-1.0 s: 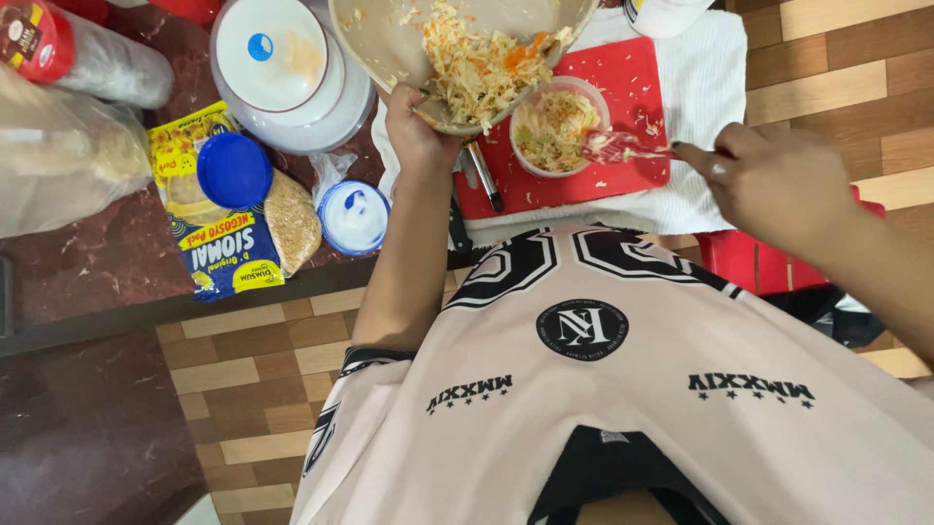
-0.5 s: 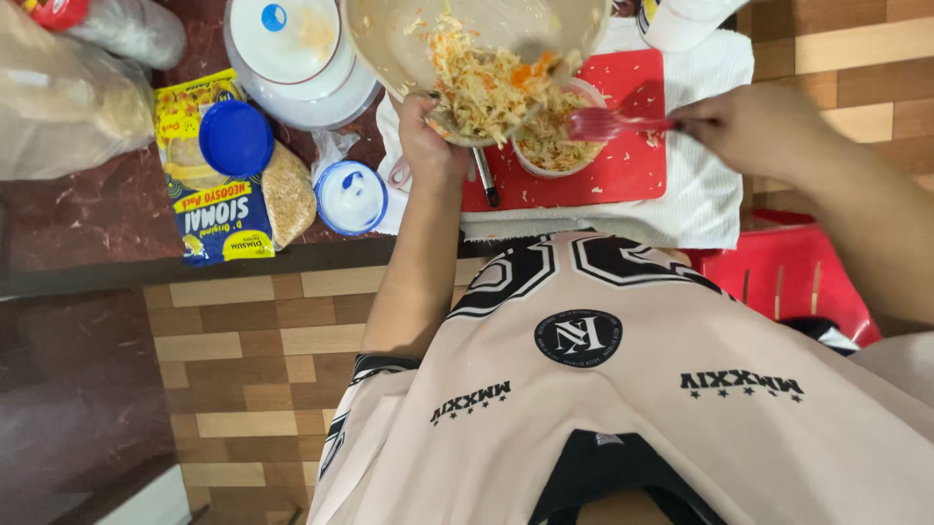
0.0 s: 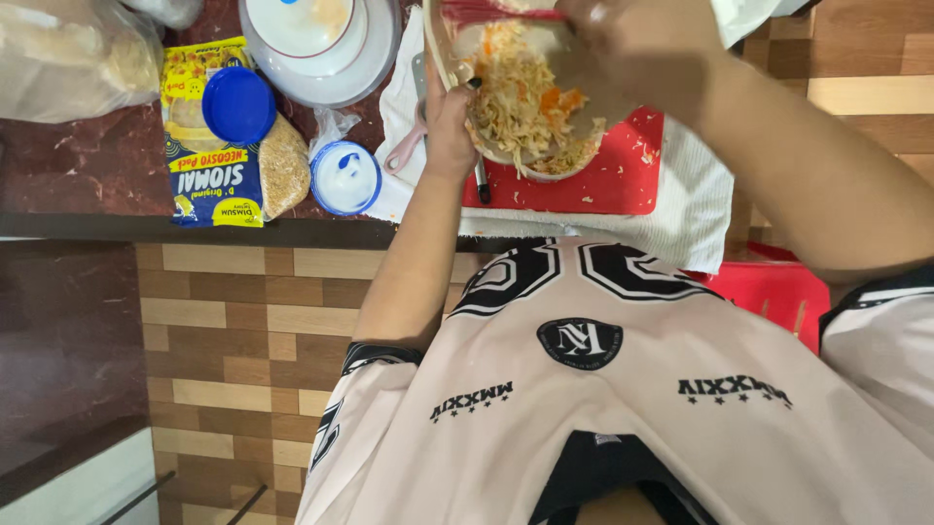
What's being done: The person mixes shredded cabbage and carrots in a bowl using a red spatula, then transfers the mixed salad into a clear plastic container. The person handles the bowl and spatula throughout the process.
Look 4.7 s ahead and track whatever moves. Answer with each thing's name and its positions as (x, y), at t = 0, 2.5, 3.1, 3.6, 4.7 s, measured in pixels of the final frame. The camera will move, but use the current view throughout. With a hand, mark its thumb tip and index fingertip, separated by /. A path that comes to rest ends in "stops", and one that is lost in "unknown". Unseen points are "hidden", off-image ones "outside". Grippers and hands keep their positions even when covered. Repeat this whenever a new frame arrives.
beige mixing bowl: (533, 61) (551, 77) (558, 64) (547, 66) (540, 55)
red spatula: (499, 12) (513, 44) (559, 90) (566, 151) (600, 100)
left hand: (467, 90)/(451, 30) (472, 101)/(451, 18) (486, 94)/(467, 8) (479, 112)/(478, 25) (468, 115)/(457, 25)
right hand: (589, 23)/(589, 13) (594, 31)/(586, 19) (632, 83)/(632, 71) (623, 191)/(613, 169) (662, 154)/(652, 132)

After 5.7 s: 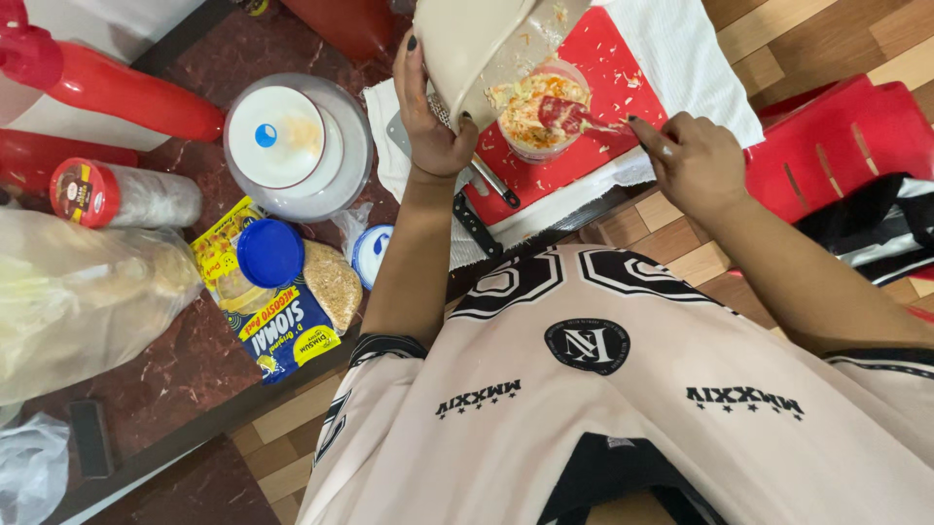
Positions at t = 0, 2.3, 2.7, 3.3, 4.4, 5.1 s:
beige mixing bowl: (493, 41) outside outside outside (466, 18) (469, 15)
red spatula: (584, 118) hidden hidden (499, 68) hidden hidden
left hand: (459, 111)/(415, 42) (460, 17)/outside (480, 4)/outside (459, 33)/outside (398, 52)/outside (409, 43)/outside
right hand: (652, 146)/(634, 125) outside outside (569, 106)/(547, 83) unknown

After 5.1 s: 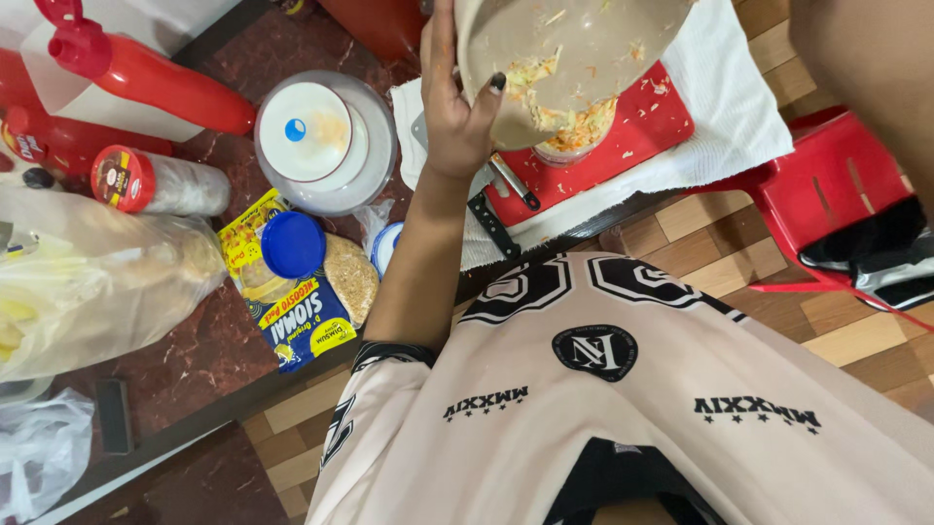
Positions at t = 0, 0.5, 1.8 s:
beige mixing bowl: (569, 51) (571, 33) (545, 37)
left hand: (505, 77)/outside (496, 73)/outside (486, 77)/(446, 7)
right hand: outside/(796, 9) (773, 64)/(782, 26) (664, 144)/(645, 123)

